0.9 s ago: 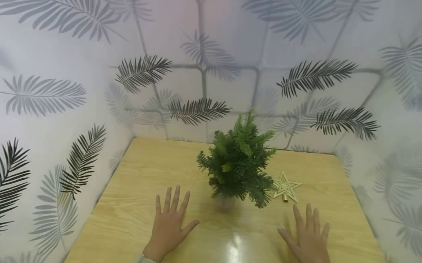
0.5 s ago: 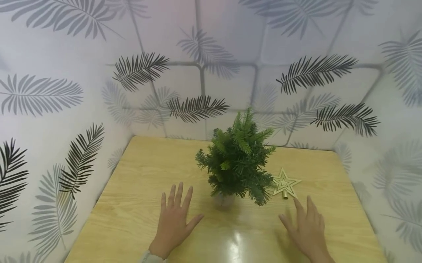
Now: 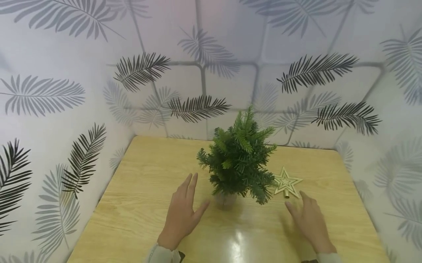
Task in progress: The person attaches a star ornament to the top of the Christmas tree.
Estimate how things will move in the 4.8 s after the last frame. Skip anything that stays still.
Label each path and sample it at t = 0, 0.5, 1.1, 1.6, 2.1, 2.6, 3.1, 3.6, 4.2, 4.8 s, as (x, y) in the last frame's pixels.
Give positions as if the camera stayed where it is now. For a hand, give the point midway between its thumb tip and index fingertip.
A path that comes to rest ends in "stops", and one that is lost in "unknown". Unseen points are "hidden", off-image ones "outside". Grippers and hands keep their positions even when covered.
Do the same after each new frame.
gold star tree topper: (286, 183) (286, 183) (286, 183) (286, 183) (286, 182) (289, 184) (288, 184) (286, 173) (295, 151) (300, 133)
left hand: (205, 182) (207, 170) (217, 161) (225, 144) (238, 134) (245, 128) (245, 130) stops
right hand: (288, 192) (290, 188) (287, 187) (285, 186) (285, 187) (282, 187) (285, 192) (285, 179) (292, 161) (297, 146)

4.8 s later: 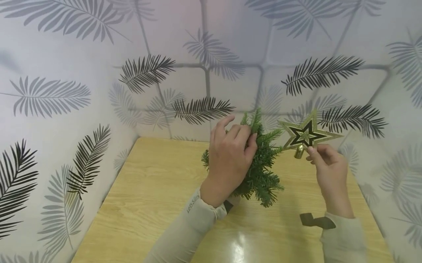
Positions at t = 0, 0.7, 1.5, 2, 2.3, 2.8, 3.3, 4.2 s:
gold star tree topper: (306, 135) (305, 105) (279, 64) (262, 65) (260, 71) (261, 76) (259, 83) (259, 91)
right hand: (302, 149) (301, 124) (280, 90) (266, 89) (264, 96) (265, 101) (266, 108) (266, 115)

